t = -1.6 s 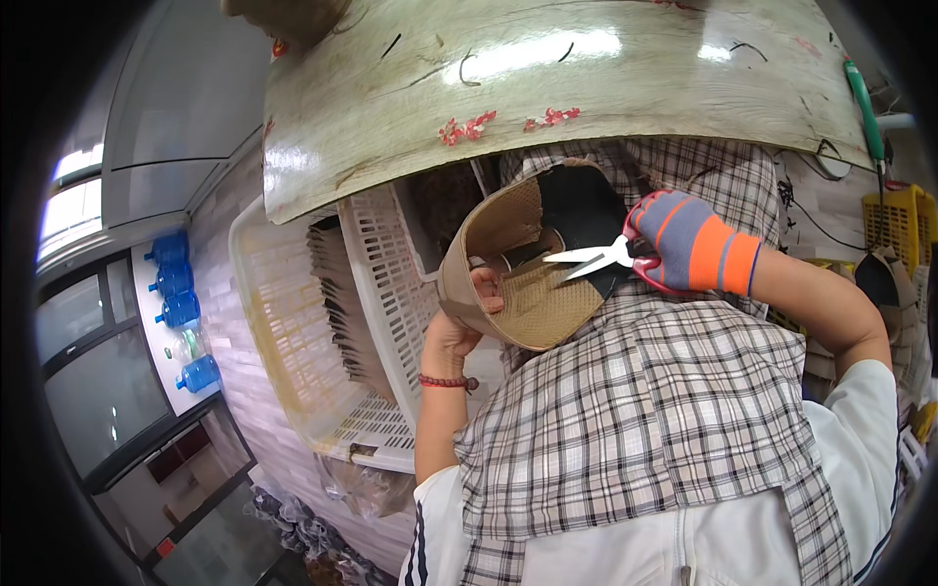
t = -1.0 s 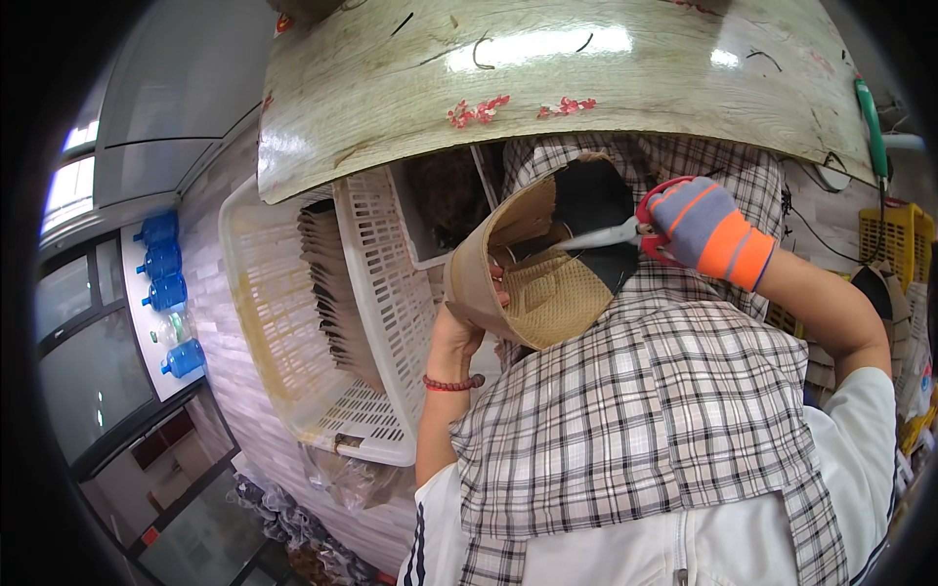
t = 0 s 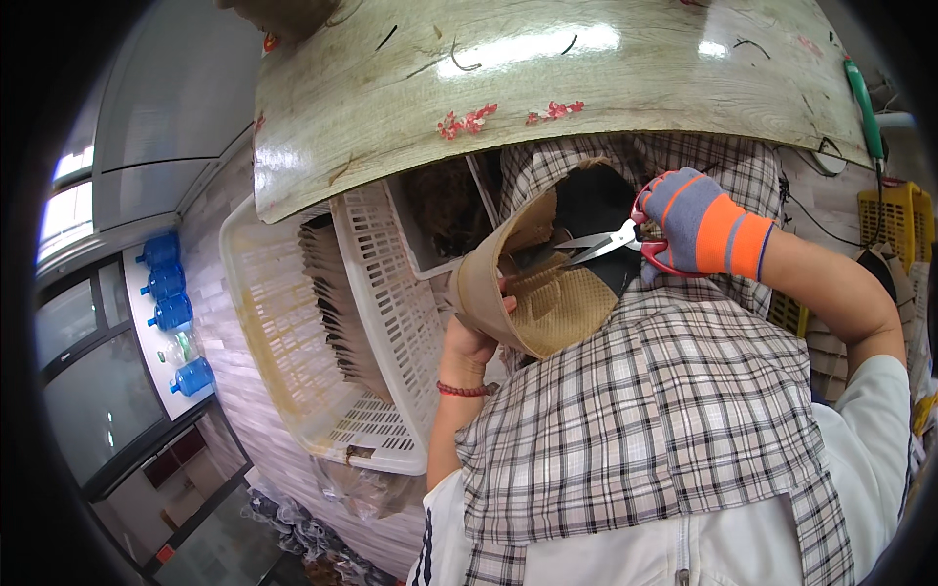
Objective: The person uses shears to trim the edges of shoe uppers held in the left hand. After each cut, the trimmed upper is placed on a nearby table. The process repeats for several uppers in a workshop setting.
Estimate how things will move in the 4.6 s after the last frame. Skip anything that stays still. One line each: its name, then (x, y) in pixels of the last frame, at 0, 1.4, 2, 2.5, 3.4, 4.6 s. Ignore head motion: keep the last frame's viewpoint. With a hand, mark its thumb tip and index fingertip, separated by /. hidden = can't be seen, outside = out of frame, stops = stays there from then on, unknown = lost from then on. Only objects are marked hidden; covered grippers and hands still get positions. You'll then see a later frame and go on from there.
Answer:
red-handled shears: (624, 236) (568, 260) (573, 232) (561, 232) (600, 250) (647, 230)
left hand: (509, 303)/(502, 278) (510, 304)/(500, 284) (468, 238)/(472, 212) (465, 233)/(471, 206) (479, 232)/(486, 207) (486, 261)/(480, 238)
right hand: (648, 248)/(645, 215) (583, 307)/(621, 254) (567, 249)/(632, 258) (551, 253)/(623, 260) (594, 261)/(648, 289) (660, 255)/(680, 241)

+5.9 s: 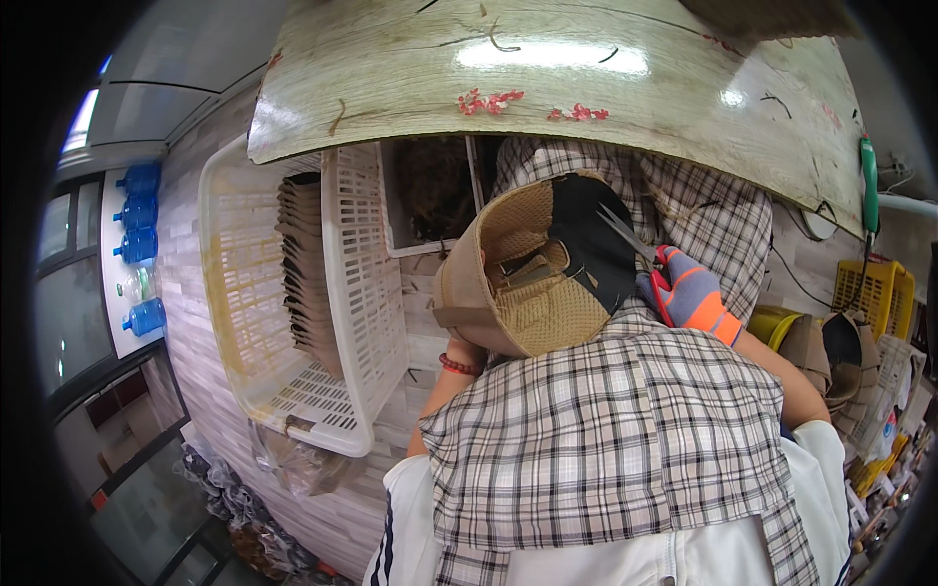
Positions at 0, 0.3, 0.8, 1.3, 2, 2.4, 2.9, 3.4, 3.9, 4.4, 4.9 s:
red-handled shears: (648, 255) (638, 281) (642, 280) (639, 282) (630, 274) (662, 273) (645, 280) (643, 264) (626, 280) (626, 270) (658, 236)
tan shoe upper with black toe lining: (536, 265) (536, 267) (537, 267) (536, 265) (539, 262) (541, 264) (542, 266) (544, 265) (542, 267) (540, 267) (387, 118)
left hand: (477, 260)/(477, 235) (479, 262)/(479, 236) (480, 261)/(478, 235) (481, 263)/(480, 236) (484, 265)/(482, 238) (489, 265)/(488, 239) (491, 266)/(490, 242) (495, 267)/(494, 243) (498, 267)/(497, 245) (499, 269)/(499, 248) (371, 63)/(400, 40)
right hand: (641, 287)/(652, 269) (654, 294)/(662, 268) (657, 296)/(664, 269) (650, 298)/(659, 272) (638, 284)/(645, 254) (674, 290)/(679, 268) (662, 294)/(662, 270) (667, 276)/(661, 251) (644, 292)/(644, 267) (645, 277)/(647, 257) (675, 255)/(680, 241)

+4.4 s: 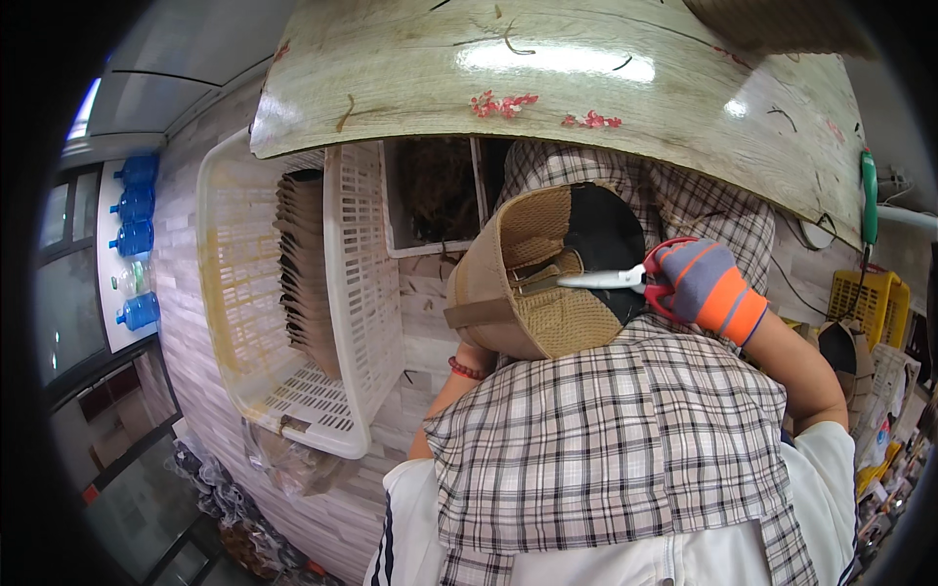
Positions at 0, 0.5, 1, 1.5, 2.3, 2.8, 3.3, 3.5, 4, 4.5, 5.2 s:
red-handled shears: (632, 277) (663, 244) (659, 250) (664, 245) (657, 244) (763, 233) (638, 234) (624, 233) (644, 227) (576, 231) (572, 233)
tan shoe upper with black toe lining: (545, 271) (409, 113) hidden hidden hidden hidden hidden hidden hidden hidden hidden
tan shoe upper with black toe lining: hidden hidden hidden hidden hidden outside (538, 249) (538, 242) (543, 260) stops
left hand: (506, 272)/(507, 251) (399, 55)/(430, 33) unknown
right hand: (650, 285)/(652, 265) (679, 263)/(684, 250) (672, 268)/(677, 254) (672, 265)/(679, 252) (670, 266)/(677, 248) (737, 235)/(754, 214) (657, 248)/(660, 221) (646, 247)/(648, 220) (662, 241)/(668, 218) (605, 237)/(605, 210) (599, 233)/(597, 215)

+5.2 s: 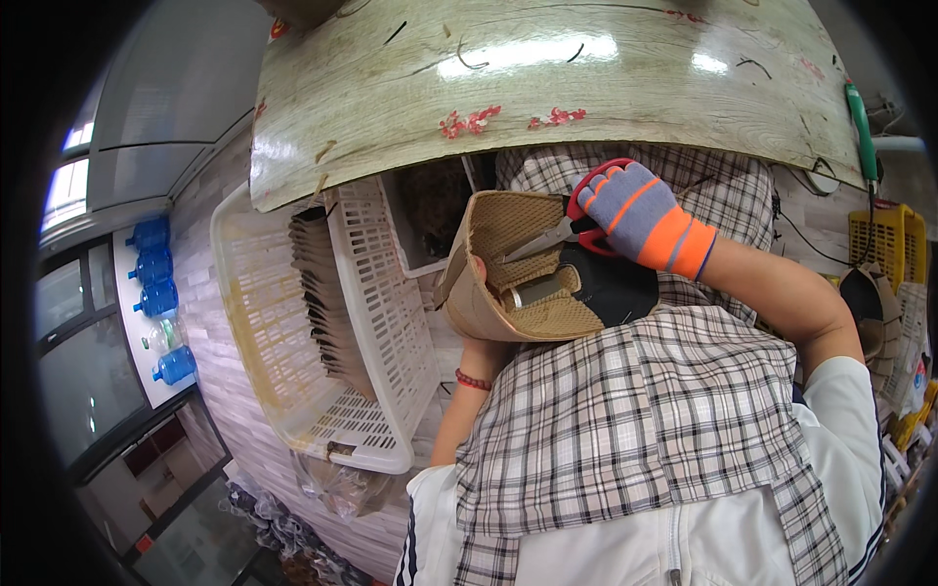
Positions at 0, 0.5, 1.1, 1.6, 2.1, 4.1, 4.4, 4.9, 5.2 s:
red-handled shears: (563, 230) (562, 228) (577, 209) (610, 276) (615, 271) (560, 278) (563, 279) (565, 248) (548, 245)
tan shoe upper with black toe lining: (542, 268) (543, 268) (542, 270) (526, 272) (533, 284) (524, 286) (525, 286) (524, 271) (524, 267)
left hand: (480, 264)/(487, 235) (473, 259)/(492, 237) (465, 260)/(478, 235) (486, 319)/(485, 298) (498, 325)/(488, 303) (501, 326)/(495, 300) (501, 324)/(493, 301) (448, 259)/(455, 240) (444, 256)/(452, 238)
right hand: (589, 225)/(584, 208) (597, 220)/(582, 201) (605, 210)/(602, 190) (631, 284)/(630, 256) (634, 280)/(630, 255) (585, 311)/(600, 264) (586, 299)/(609, 268) (566, 264)/(621, 272) (554, 257)/(604, 267)

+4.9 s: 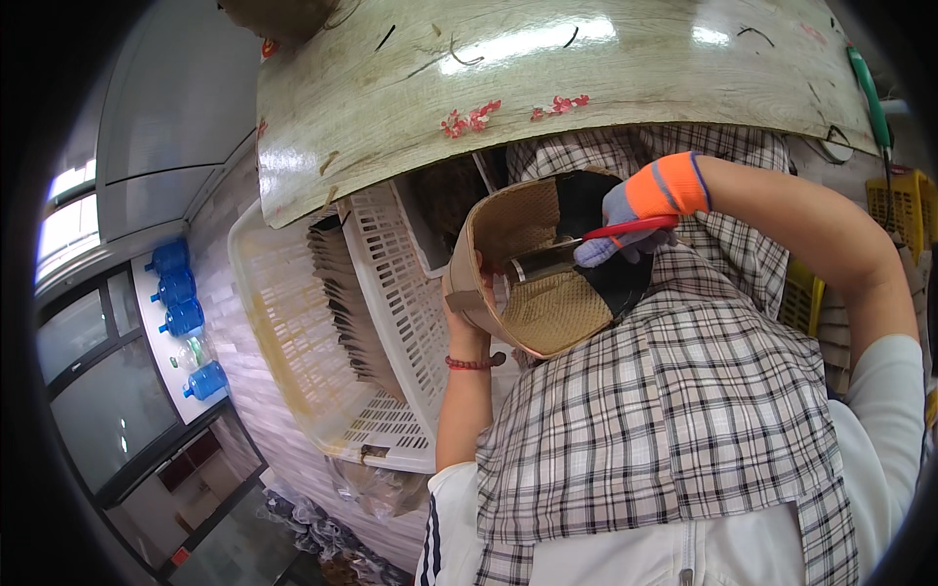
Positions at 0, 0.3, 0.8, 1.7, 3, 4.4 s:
red-handled shears: (583, 239) (565, 237) (596, 256) (663, 214) (705, 197) (619, 216)
tan shoe upper with black toe lining: (545, 264) (544, 260) (541, 265) (481, 274) (594, 7) (594, 7)
tan shoe upper with black toe lining: (261, 12) (261, 12) (261, 12) (261, 12) (130, 100) (563, 250)
left hand: (467, 258)/(471, 238) (462, 255)/(469, 237) (476, 252)/(476, 230) (419, 258)/(418, 229) unknown
right hand: (585, 255)/(642, 259) (572, 249)/(624, 256) (600, 280)/(658, 273) (687, 238)/(675, 229) (708, 225)/(697, 215) (644, 219)/(638, 195)

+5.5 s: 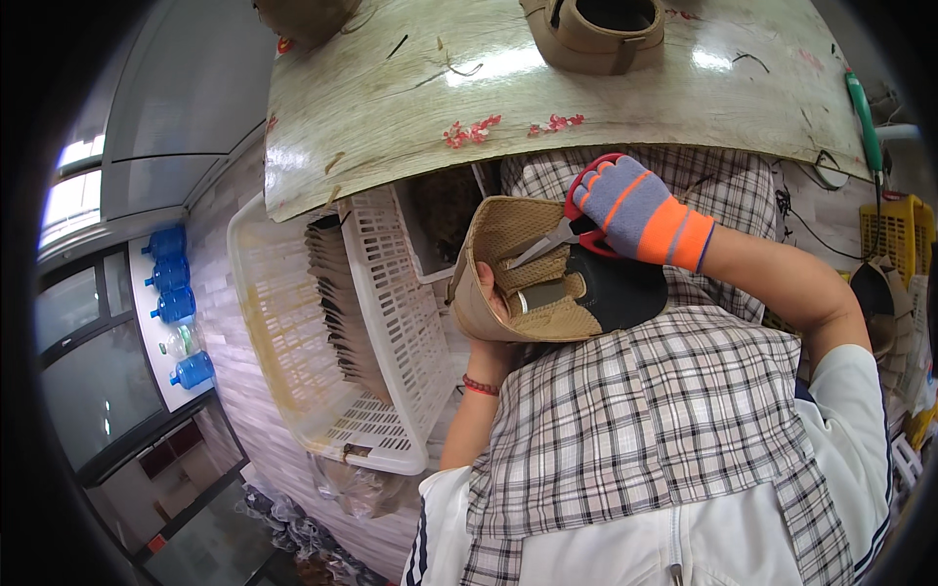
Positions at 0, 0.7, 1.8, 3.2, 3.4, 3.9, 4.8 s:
red-handled shears: (564, 231) (591, 212) (567, 281) (622, 259) (592, 271) (566, 283) (549, 247)
tan shoe upper with black toe lining: (553, 271) (557, 270) (532, 287) (543, 285) (538, 285) (532, 285) (535, 273)
left hand: (475, 262)/(499, 245) (496, 275)/(496, 254) (499, 325)/(505, 310) (501, 326)/(501, 301) (508, 328)/(505, 301) (507, 328)/(501, 307) (465, 264)/(462, 243)
right hand: (596, 226)/(581, 206) (623, 221)/(618, 198) (600, 277)/(587, 259) (640, 267)/(637, 245) (617, 277)/(614, 246) (592, 311)/(612, 268) (537, 268)/(606, 268)

